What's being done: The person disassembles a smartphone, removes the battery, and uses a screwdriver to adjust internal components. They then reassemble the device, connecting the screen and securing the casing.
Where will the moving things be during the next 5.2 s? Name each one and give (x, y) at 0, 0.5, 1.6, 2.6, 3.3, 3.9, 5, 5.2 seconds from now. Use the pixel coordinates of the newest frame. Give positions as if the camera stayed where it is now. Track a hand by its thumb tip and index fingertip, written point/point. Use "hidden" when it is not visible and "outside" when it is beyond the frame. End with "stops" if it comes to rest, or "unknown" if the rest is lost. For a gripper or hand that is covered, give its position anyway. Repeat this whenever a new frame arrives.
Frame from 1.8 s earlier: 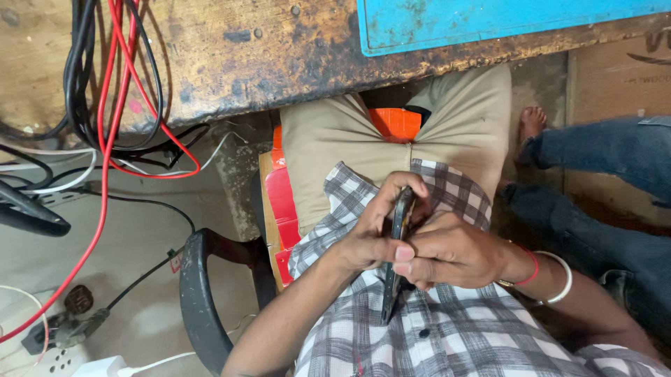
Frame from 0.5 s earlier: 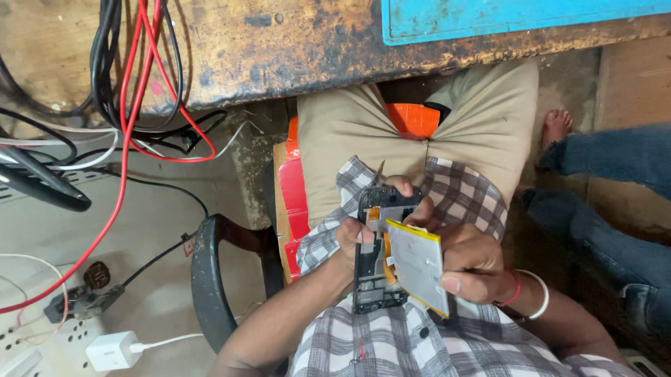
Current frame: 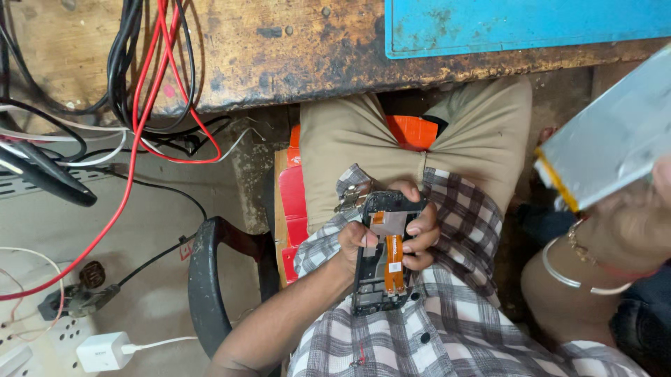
black phone frame with orange flex cable: (385, 251) (383, 254) (368, 234) (448, 145) (385, 197) (356, 199) (353, 194) (362, 201)
white phone battery with yellow edges: (613, 131) hidden outside stops
phone motherboard: (353, 196) (351, 207) (405, 285) (441, 138) (364, 190) (392, 187) (442, 164) (449, 158)
left hand: (367, 242)/(408, 202) (366, 244)/(411, 203) (362, 189)/(420, 172) (351, 235)/(344, 157) (337, 217)/(375, 171) (336, 209)/(330, 153) (383, 214)/(386, 205) (391, 219)/(394, 210)

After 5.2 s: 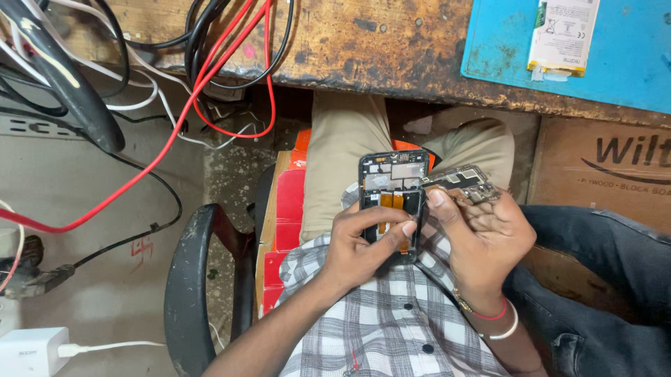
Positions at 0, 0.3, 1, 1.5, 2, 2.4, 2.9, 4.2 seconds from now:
black phone frame with orange flex cable: (391, 206) (396, 214) (393, 209) (380, 196) (490, 60) (527, 27) (513, 25) (504, 27)
phone motherboard: (461, 184) (501, 169) (608, 36) stops
left hand: (410, 228)/(411, 221) (412, 235)/(412, 229) (371, 241)/(363, 157) (364, 221)/(368, 166) (410, 237)/(406, 179) (475, 175)/(506, 141) (553, 99)/(559, 1) (544, 103)/outside
right hand: (440, 195)/(454, 183) (474, 169)/(490, 165) (581, 114)/(600, 95) (397, 272)/(446, 199) (484, 132)/(578, 45) outside outside (597, 39)/outside

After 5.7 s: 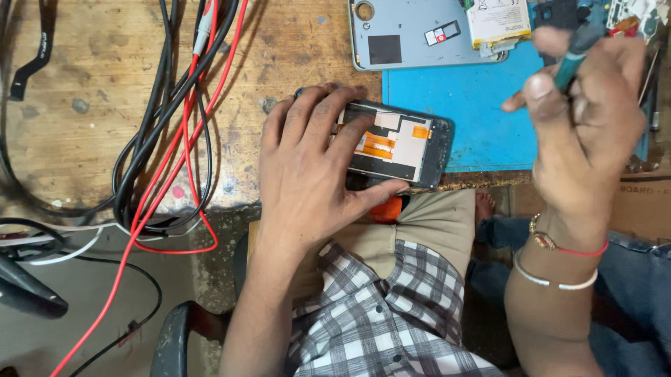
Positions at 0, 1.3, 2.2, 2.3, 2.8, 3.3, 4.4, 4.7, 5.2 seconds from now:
teal precision screwdriver: (571, 63) (492, 104) (488, 90) (481, 81) (492, 83) (503, 92) (488, 122) (495, 119) (489, 106)
right hand: (540, 83)/(553, 56) (481, 97)/(520, 89) (460, 101)/(538, 54) (477, 91)/(546, 42) (483, 88)/(574, 16) (475, 108)/(578, 65) (468, 122)/(553, 89) (474, 123)/(566, 83) (467, 121)/(555, 77)

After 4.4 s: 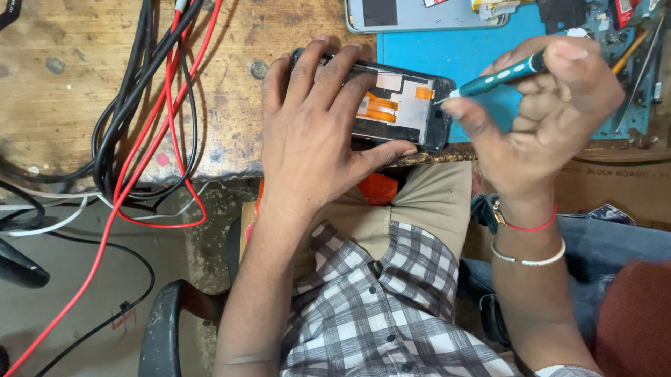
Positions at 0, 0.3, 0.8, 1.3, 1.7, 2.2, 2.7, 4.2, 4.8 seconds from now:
teal precision screwdriver: (498, 78) (505, 75) (501, 60) (495, 63) (501, 58) (502, 62) (559, 19) outside (646, 48)
left hand: (409, 150)/(366, 77) (408, 149)/(366, 77) (408, 148)/(365, 76) (408, 149)/(365, 75) (407, 148)/(365, 75) (408, 148)/(362, 74) (407, 146)/(363, 72) (451, 108)/(456, 117) outside
right hand: (472, 89)/(567, 40) (479, 90)/(579, 37) (472, 88)/(568, 30) (469, 86)/(559, 24) (477, 81)/(572, 14) (472, 85)/(576, 7) (516, 52)/outside outside (609, 53)/(636, 25)

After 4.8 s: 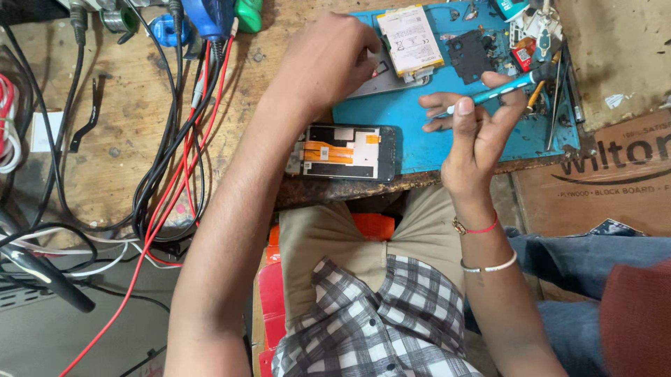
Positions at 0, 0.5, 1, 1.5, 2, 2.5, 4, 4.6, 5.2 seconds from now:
teal precision screwdriver: (491, 94) (436, 115) (430, 136) (406, 141) (410, 139) (409, 147) (416, 131) (410, 131) (392, 137)
left hand: (368, 72)/(368, 64) (349, 185)/(349, 122) (353, 172)/(343, 113) (354, 172)/(342, 111) (386, 166)/(389, 142) (386, 172)/(384, 152) (383, 170)/(369, 141) (384, 170)/(369, 138) (378, 163)/(379, 146)
right hand: (465, 101)/(483, 82) (417, 131)/(491, 95) (416, 150)/(474, 115) (397, 149)/(433, 114) (400, 155)/(450, 112) (407, 153)/(447, 112) (403, 146)/(452, 109) (399, 146)/(446, 110) (389, 152)/(417, 112)

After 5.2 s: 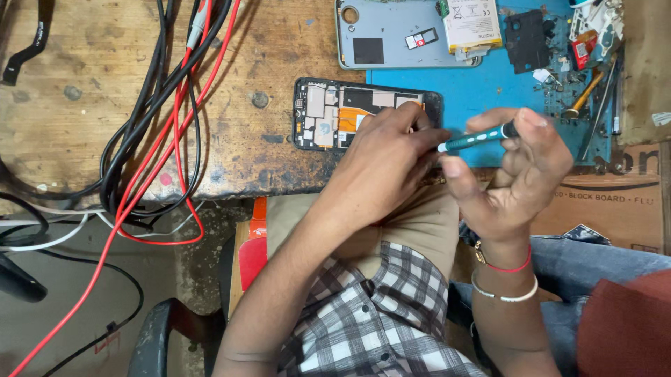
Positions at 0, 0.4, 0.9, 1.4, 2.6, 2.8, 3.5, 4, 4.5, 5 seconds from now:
teal precision screwdriver: (475, 139) (486, 121) (491, 133) (485, 129) (510, 114) (504, 114) (492, 110) (502, 107) (505, 119) (506, 115)
left hand: (433, 162)/(438, 141) (443, 158)/(431, 142) (442, 161)/(440, 138) (440, 173)/(438, 109) (437, 169)/(430, 127) (437, 168)/(430, 125) (440, 134)/(440, 124) (453, 129)/(443, 120) (465, 138)/(445, 125) (462, 143)/(452, 118)
right hand: (459, 154)/(529, 118) (475, 135)/(546, 97) (460, 151)/(545, 109) (457, 143)/(542, 108) (486, 123)/(580, 105) (479, 127)/(568, 99) (458, 130)/(556, 93) (481, 120)/(568, 81) (470, 138)/(565, 100) (476, 132)/(560, 93)

